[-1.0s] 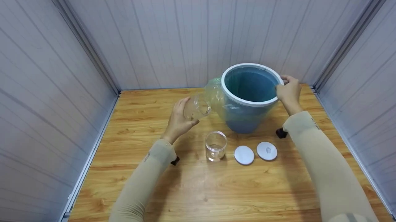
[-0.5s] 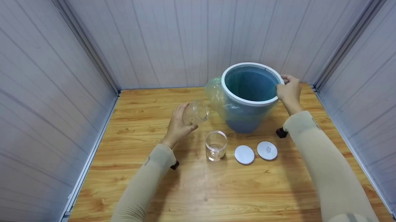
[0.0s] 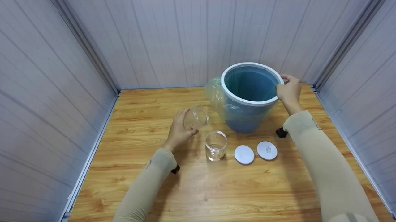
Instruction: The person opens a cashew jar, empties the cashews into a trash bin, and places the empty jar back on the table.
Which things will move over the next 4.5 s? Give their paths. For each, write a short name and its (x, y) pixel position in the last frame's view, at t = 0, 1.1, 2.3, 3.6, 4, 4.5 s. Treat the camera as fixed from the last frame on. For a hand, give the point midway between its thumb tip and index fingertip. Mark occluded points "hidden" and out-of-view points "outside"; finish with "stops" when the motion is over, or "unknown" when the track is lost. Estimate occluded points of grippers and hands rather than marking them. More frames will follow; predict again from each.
clear plastic jar: (196, 118) (194, 126) (193, 130) (184, 133) (181, 135) (180, 135)
left hand: (192, 118) (189, 127) (189, 130) (182, 135) (180, 136) (178, 135)

